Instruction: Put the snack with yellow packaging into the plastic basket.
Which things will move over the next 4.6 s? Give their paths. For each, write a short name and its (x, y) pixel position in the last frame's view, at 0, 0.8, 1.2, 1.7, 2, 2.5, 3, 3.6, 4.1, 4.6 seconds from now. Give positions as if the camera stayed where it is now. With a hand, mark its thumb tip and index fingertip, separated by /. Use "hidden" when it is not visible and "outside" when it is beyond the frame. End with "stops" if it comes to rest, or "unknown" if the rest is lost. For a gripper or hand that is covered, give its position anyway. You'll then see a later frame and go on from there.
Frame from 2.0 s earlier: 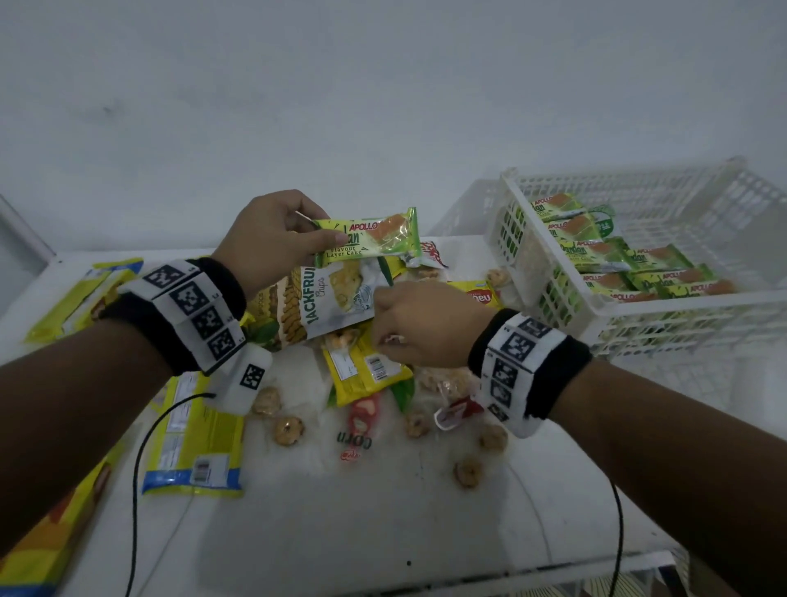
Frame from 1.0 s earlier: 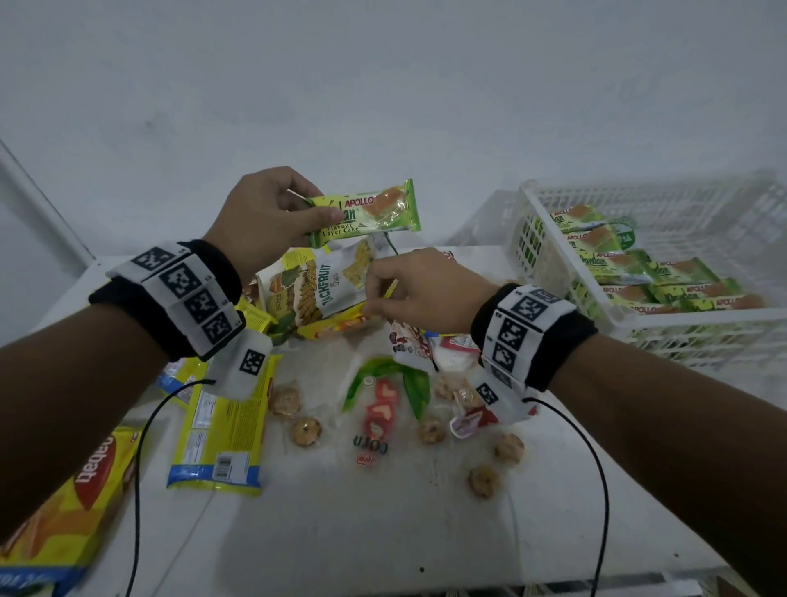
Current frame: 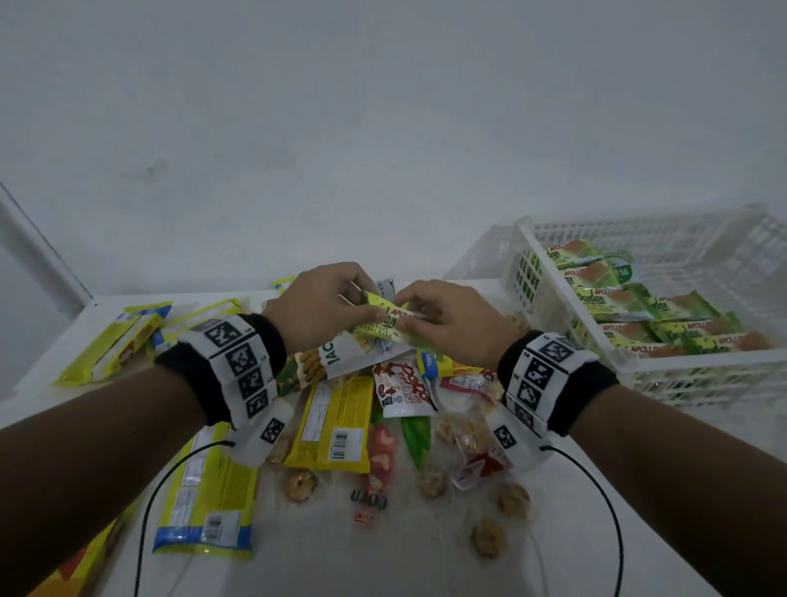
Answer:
green Apollo pandan cake packet: (387, 315) (415, 306) (373, 336) (335, 374) (332, 382) stops
jackfruit chips bag: (338, 356) (298, 250) (192, 239) (63, 282) (63, 305) (81, 305) (106, 300) (204, 320) (173, 340) (173, 340)
yellow Nabati wafer pack with blue end: hidden (218, 382) (218, 382) (218, 382) (218, 382) (245, 380) (291, 366) stops
yellow Nabati wafer pack with blue end: hidden (364, 309) (364, 309) (364, 309) (364, 309) (364, 309) (364, 309) (364, 309) (364, 309) (396, 306)
left hand: (386, 309)/(375, 295) (293, 259)/(283, 259) (185, 250)/(180, 251) (64, 285)/(52, 290) (68, 301)/(57, 312) (76, 302)/(71, 308) (86, 297)/(91, 299) (240, 345)/(229, 315) (378, 341)/(370, 316) (391, 352)/(375, 298)
right hand: (398, 318)/(394, 305) (418, 290)/(422, 286) (367, 324)/(367, 316) (303, 359)/(306, 355) (251, 371)/(237, 319) (277, 391)/(223, 340) (277, 385)/(284, 321) (330, 334)/(335, 323) (408, 410)/(411, 372) (432, 383)/(432, 350)

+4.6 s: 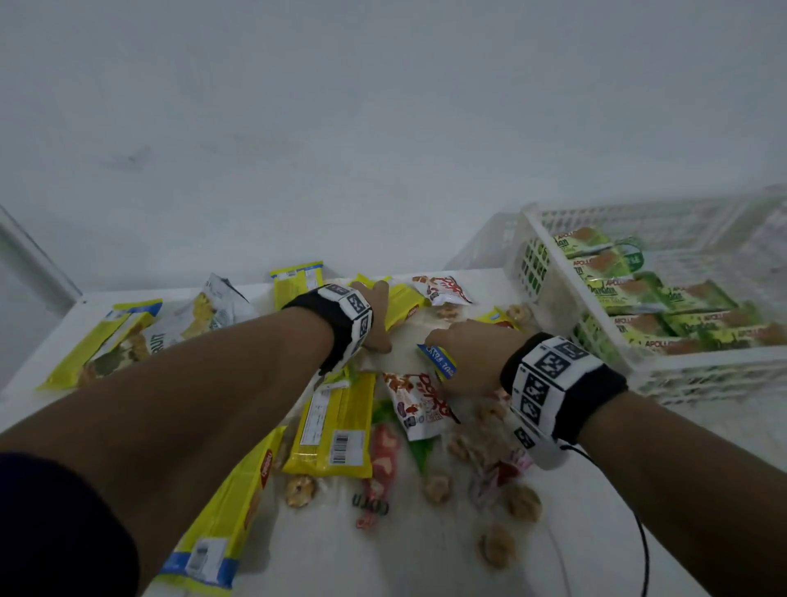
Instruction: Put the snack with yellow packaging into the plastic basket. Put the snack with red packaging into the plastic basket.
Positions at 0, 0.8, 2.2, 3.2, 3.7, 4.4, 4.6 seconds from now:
red and white Popo snack packet: (419, 404) (419, 404) (413, 403) (360, 328) (384, 339) (418, 300) (389, 280)
yellow Nabati wafer pack with blue end: (397, 300) (375, 252) (357, 326) stops
left hand: (392, 348)/(375, 291) (374, 275)/(344, 254) (335, 495)/(356, 423) (348, 331)/(332, 334) (375, 321)/(368, 269) (410, 291)/(400, 279) (384, 273)/(368, 264)
right hand: (435, 381)/(435, 345) (462, 392)/(442, 341) (421, 438)/(409, 378) (372, 345)/(378, 325) (412, 314)/(407, 277) (443, 279)/(437, 277) (448, 275)/(448, 272)

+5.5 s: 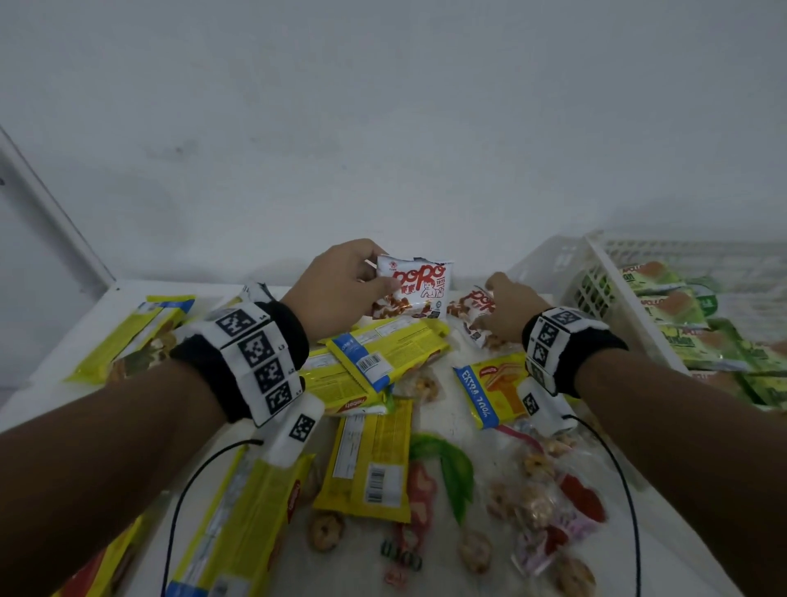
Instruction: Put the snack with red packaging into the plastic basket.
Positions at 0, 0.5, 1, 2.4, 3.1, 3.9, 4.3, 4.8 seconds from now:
red and white Popo snack packet: (412, 289) (432, 265) (620, 262) (750, 260) (778, 197) (779, 261) (740, 289) (740, 302)
red and white Popo snack packet: (473, 309) (506, 277) (723, 269) (758, 300) (765, 318) stops
left hand: (397, 279)/(391, 273) (412, 256)/(406, 252) (592, 249)/(579, 241) (735, 247)/(707, 242) (760, 203)/(732, 183) (738, 293)/(668, 225) (681, 305)/(618, 264) (673, 303)/(629, 263)
right hand: (477, 319)/(491, 291) (530, 255)/(524, 249) (760, 253)/(762, 250) (759, 288)/(761, 276) outside/(769, 217) outside (750, 275)/(754, 265) (745, 291)/(752, 274)

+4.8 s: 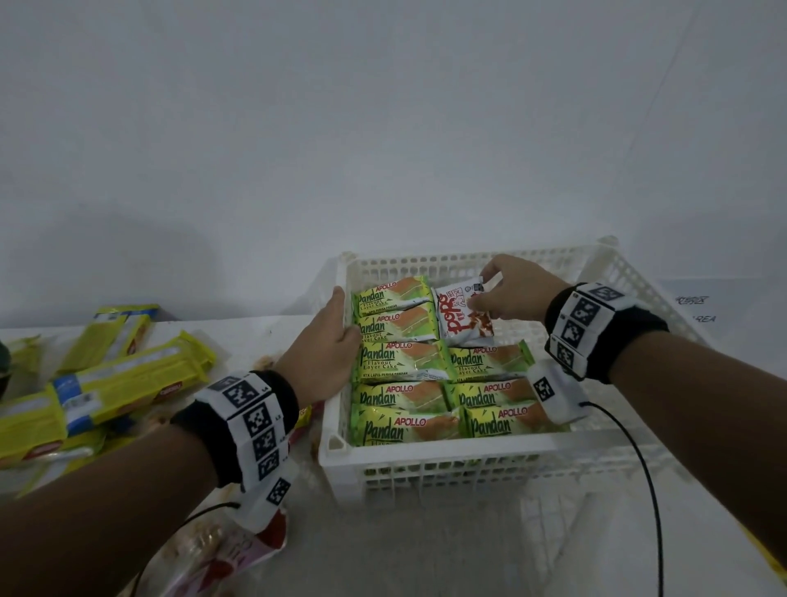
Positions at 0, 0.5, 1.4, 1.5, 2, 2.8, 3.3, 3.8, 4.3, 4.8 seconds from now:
yellow wafer pack with barcode: (81, 498) (81, 498) (81, 498) (81, 498) (81, 498) (75, 506) (89, 504) (82, 507) (100, 512) (100, 512)
left hand: (360, 319)/(340, 282) (354, 319)/(337, 283) (172, 400)/(177, 367) (118, 425)/(129, 389) outside/(3, 472) outside outside outside/(4, 438) outside outside
right hand: (468, 301)/(481, 284) (458, 278)/(479, 260) (194, 299)/(226, 266) (126, 322)/(165, 286) (87, 520)/(121, 456) (32, 571)/(60, 506) (66, 572)/(82, 504) (58, 575)/(76, 506) (28, 522)/(78, 461) outside/(29, 411)

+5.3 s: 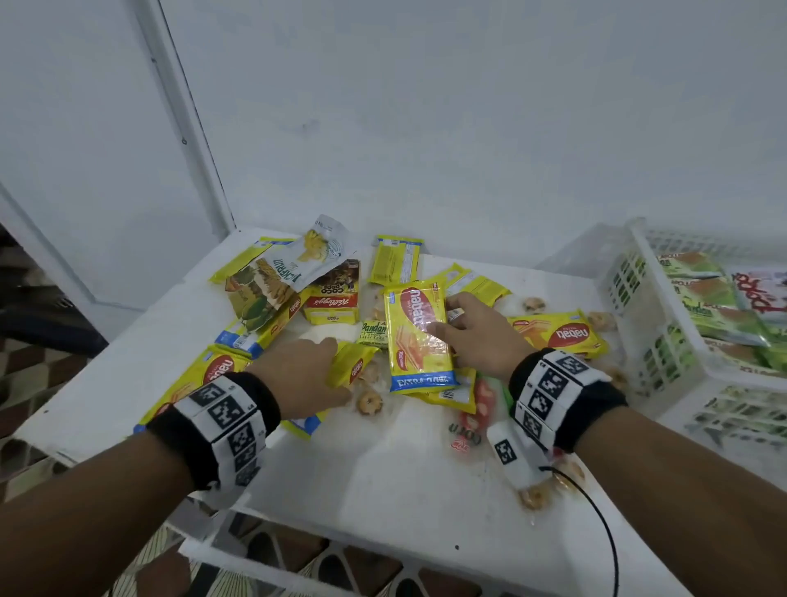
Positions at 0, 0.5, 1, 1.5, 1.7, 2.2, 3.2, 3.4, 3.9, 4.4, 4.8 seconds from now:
yellow Nabati wafer pack with blue end: (418, 335) (439, 306) (586, 284) outside outside outside outside outside outside outside outside
yellow Nabati wafer pack with blue end: (338, 373) (341, 294) (487, 256) (775, 253) outside outside outside outside outside outside outside
left hand: (353, 389)/(325, 362) (324, 276)/(325, 276) (470, 231)/(464, 235) (713, 226)/(701, 232) outside/(770, 226) outside outside outside outside outside outside
right hand: (422, 321)/(435, 312) (455, 293)/(457, 294) (616, 275)/(610, 277) outside outside outside outside outside outside outside outside

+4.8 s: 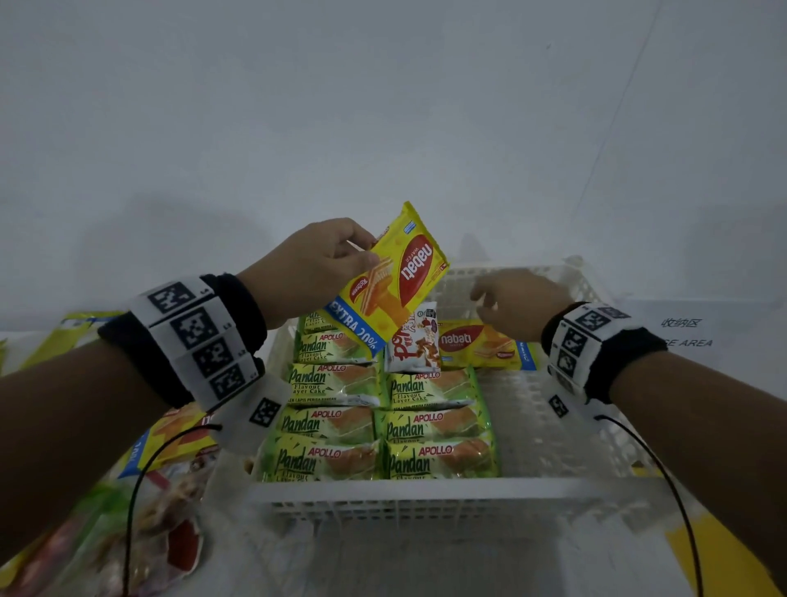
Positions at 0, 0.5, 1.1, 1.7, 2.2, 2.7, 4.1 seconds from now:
yellow Nabati wafer pack with blue end: (390, 278) (403, 271) (401, 223) (474, 298) (490, 335) (474, 338) (477, 340)
left hand: (378, 251)/(375, 251) (393, 244)/(386, 226) (383, 228)/(359, 217) (316, 334)/(282, 279) (301, 327)/(291, 304) (294, 324)/(278, 297) (300, 323)/(282, 302)
right hand: (476, 307)/(473, 296) (433, 239)/(425, 231) (391, 281)/(426, 187) (483, 342)/(479, 268) (505, 368)/(489, 306) (481, 369)/(469, 313) (458, 315)/(449, 283)

